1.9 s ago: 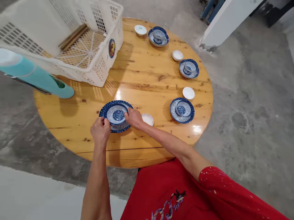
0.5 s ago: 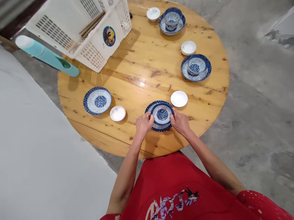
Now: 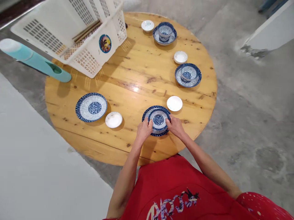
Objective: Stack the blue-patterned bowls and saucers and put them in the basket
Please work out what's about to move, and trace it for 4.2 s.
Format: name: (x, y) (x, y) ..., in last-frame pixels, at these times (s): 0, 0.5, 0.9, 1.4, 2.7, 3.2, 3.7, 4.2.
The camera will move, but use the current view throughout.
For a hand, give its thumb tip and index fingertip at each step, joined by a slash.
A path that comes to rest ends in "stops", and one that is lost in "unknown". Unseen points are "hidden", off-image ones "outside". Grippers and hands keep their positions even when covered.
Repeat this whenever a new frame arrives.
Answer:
blue-patterned bowl: (158, 119) (179, 125) (235, 123) (232, 95) (189, 70) (197, 65) (243, 37) (230, 23)
blue-patterned bowl: (188, 74) (188, 74) (188, 74) (188, 74) (194, 78) hidden hidden hidden
left hand: (151, 121)/(151, 122) (170, 126)/(171, 125) (228, 124)/(228, 126) (227, 97)/(227, 100) (187, 74)/(178, 75) (195, 66)/(188, 70) (240, 36)/(233, 39) (228, 22)/(220, 27)
right hand: (167, 119)/(167, 120) (189, 125)/(186, 127) (246, 124)/(237, 123) (242, 92)/(236, 97) (195, 65)/(191, 66) (204, 61)/(203, 63) (249, 35)/(245, 40) (235, 20)/(232, 26)

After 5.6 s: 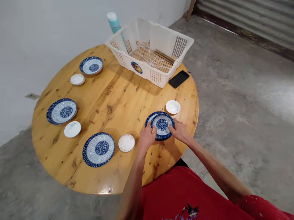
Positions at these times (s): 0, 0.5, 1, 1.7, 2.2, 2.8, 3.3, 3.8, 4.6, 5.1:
blue-patterned bowl: (163, 125) (162, 124) (161, 123) (167, 129) (161, 149) (203, 123) (230, 96) (209, 54) (150, 42) (130, 46)
left hand: (154, 126)/(153, 124) (154, 126)/(149, 120) (156, 123)/(153, 123) (165, 129)/(161, 127) (156, 150)/(152, 143) (201, 123)/(191, 119) (229, 94)/(217, 97) (205, 56)/(193, 56) (150, 46)/(148, 50) (131, 49)/(131, 54)

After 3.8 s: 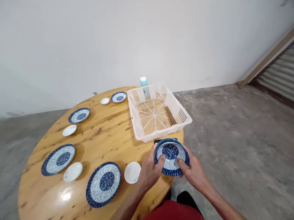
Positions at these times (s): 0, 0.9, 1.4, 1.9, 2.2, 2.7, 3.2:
blue-patterned bowl: (171, 156) (150, 105) (144, 98) (142, 99) stops
left hand: (163, 155)/(161, 144) (148, 108)/(149, 109) (143, 101)/(143, 103) (140, 101)/(140, 103) (140, 101)/(140, 104) (139, 101)/(140, 103) (136, 100)/(136, 101)

